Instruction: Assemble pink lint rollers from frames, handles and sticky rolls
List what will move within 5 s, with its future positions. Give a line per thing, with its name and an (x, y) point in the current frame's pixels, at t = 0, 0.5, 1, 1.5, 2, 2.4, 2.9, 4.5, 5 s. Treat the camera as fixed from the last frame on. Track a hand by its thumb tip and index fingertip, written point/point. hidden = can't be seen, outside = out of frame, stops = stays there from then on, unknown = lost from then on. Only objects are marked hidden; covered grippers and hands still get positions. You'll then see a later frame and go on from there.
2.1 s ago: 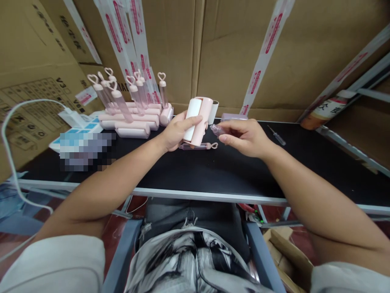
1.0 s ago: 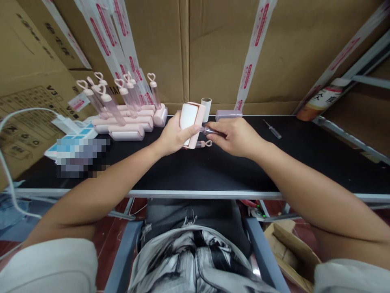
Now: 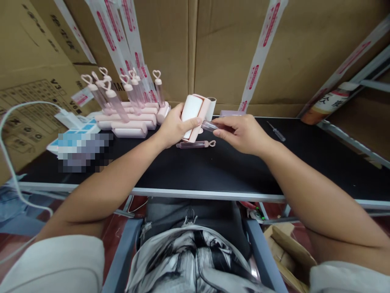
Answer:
pink roller head with white roll: (195, 116) (200, 90) (212, 113) (211, 121) (210, 124) (210, 127) (209, 134) (288, 117) (286, 118)
translucent handle with heart loop: (213, 128) (207, 128) (195, 125) (191, 127) (192, 131) (194, 132) (195, 137) (314, 95) (314, 95)
translucent purple roller cover: (232, 114) (232, 114) (236, 116) (239, 108) (223, 119) (221, 122) (216, 131) (284, 120) (281, 122)
left hand: (207, 120)/(195, 111) (211, 116)/(210, 117) (207, 128)/(201, 127) (202, 135)/(202, 127) (201, 138)/(204, 132) (201, 139)/(205, 133) (202, 145)/(201, 142) (204, 127)/(207, 125) (200, 126)/(202, 125)
right hand: (214, 132)/(212, 130) (204, 132)/(205, 117) (232, 125)/(238, 110) (236, 111)/(233, 105) (223, 123)/(220, 107) (218, 126)/(216, 110) (209, 137)/(208, 121) (291, 116)/(291, 114) (280, 113)/(285, 106)

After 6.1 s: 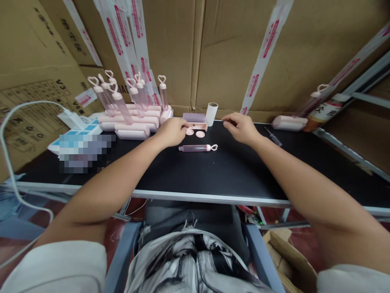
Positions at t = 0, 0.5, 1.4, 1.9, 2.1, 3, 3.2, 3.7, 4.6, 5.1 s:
white sticky roll: (211, 114) (211, 114) (216, 103) (190, 111) (191, 113) (195, 120) (210, 125) (193, 116) (200, 121) (189, 111)
round pink end cap: (200, 134) (200, 134) (200, 134) (200, 134) (206, 138) (209, 128) (211, 125) (213, 118) hidden hidden
left hand: (185, 129)/(189, 129) (194, 139)/(194, 140) (191, 125)/(190, 115) (183, 106)/(176, 95) (183, 106)/(175, 96) (183, 108)/(180, 108) (196, 115)/(196, 120) (180, 101)/(174, 107) (204, 124)/(189, 107) (200, 119)/(192, 111)
right hand: (224, 124)/(219, 123) (208, 139)/(204, 137) (219, 98)/(223, 100) (202, 128)/(200, 127) (206, 133)/(202, 131) (208, 133)/(210, 129) (206, 127)/(211, 122) (211, 121)/(211, 112) (197, 129)/(199, 115) (199, 132)/(196, 115)

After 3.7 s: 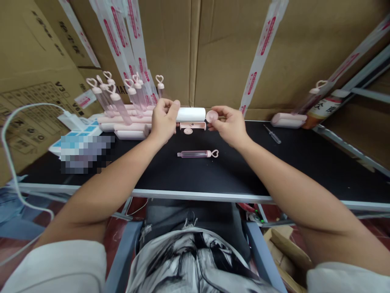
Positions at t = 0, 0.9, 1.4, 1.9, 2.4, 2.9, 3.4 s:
white sticky roll: (190, 115) (194, 120) (186, 110) (183, 109) (188, 113) (194, 126) (193, 124)
round pink end cap: (188, 131) (188, 131) (188, 131) (188, 131) (209, 145) (211, 120) (197, 119)
left hand: (177, 100)/(172, 107) (201, 123)/(187, 106) (198, 118)/(190, 110) (192, 119)/(186, 111) (195, 125)/(190, 115) (195, 139)/(196, 124) (194, 137)/(198, 113)
right hand: (209, 120)/(209, 111) (196, 128)/(197, 114) (197, 131)/(195, 114) (203, 139)/(188, 129) (206, 144)/(205, 144) (205, 118)/(207, 120) (196, 135)/(192, 112)

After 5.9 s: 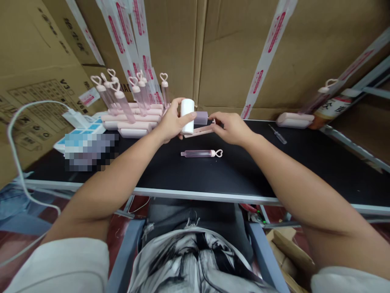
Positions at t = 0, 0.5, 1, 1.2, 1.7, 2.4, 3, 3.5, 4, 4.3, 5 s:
white sticky roll: (188, 116) (190, 116) (199, 126) (199, 127) (198, 123) (202, 124) (201, 125) (200, 127) (184, 113) (181, 110) (183, 113)
pink roller frame: (200, 132) (205, 137) (206, 141) (206, 141) (202, 136) (208, 134) (206, 134) (206, 132) (191, 120) (188, 116) (191, 119)
translucent handle with heart loop: (201, 153) (201, 153) (201, 153) (201, 153) (201, 153) (201, 153) (201, 153) (201, 153) (195, 151) (203, 125) (203, 126)
left hand: (198, 114)/(188, 102) (200, 110)/(191, 101) (211, 123)/(203, 108) (210, 123)/(205, 108) (203, 135)/(206, 107) (197, 136)/(208, 113) (196, 135)/(208, 114) (195, 137)/(203, 116) (198, 116)/(193, 115) (194, 109)/(189, 109) (198, 115)/(191, 109)
right hand: (212, 126)/(207, 122) (213, 118)/(205, 114) (212, 117)/(207, 116) (210, 114)/(208, 117) (205, 123)/(208, 125) (203, 117)/(206, 128) (202, 117)/(213, 125) (206, 115)/(209, 121) (199, 155)/(200, 152) (207, 129)/(207, 130) (207, 127)/(205, 135)

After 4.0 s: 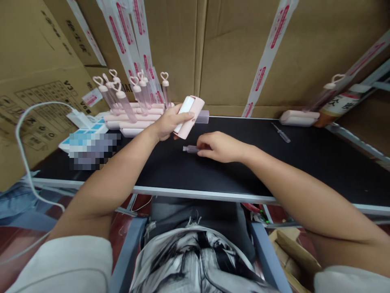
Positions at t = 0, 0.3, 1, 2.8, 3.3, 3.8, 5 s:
white sticky roll: (185, 112) (182, 109) (184, 112) (189, 117) (180, 88) (183, 86) (200, 124)
pink roller frame: (191, 119) (189, 115) (192, 118) (195, 123) (192, 90) (190, 98) (195, 133)
translucent handle with heart loop: (196, 150) (204, 124) (204, 125) (215, 134) (219, 99) (200, 122) (172, 145)
translucent purple roller cover: (203, 116) (203, 116) (203, 116) (203, 116) (203, 116) (194, 117) (210, 114)
left hand: (199, 114)/(194, 113) (195, 108)/(190, 108) (199, 114)/(192, 108) (197, 126)/(192, 114) (189, 101)/(179, 90) (175, 89)/(170, 84) (190, 96)/(194, 112)
right hand: (200, 154)/(201, 151) (208, 128)/(208, 129) (208, 126)/(206, 134) unknown

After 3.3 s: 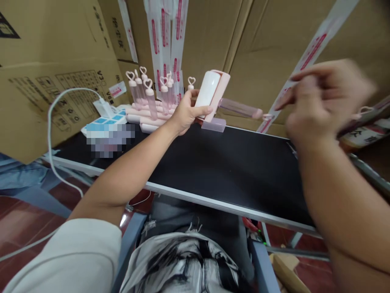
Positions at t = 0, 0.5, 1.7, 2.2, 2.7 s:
white sticky roll: (207, 93) (210, 92) (219, 130) (217, 130) (215, 137)
pink roller frame: (218, 97) (214, 104) (211, 139) (211, 138) (209, 142)
translucent handle with heart loop: (244, 110) (219, 129) (187, 147) stops
translucent purple roller cover: (214, 125) (209, 122) (230, 123) (224, 128) (217, 136)
left hand: (214, 107)/(204, 95) (202, 94)/(196, 87) (216, 103)/(213, 118) (215, 103)/(212, 118) (223, 112)/(214, 124)
right hand: (275, 87)/(267, 93) (217, 125)/(217, 116) (230, 128)/(226, 122) (226, 130)/(222, 124) (215, 138)/(212, 123)

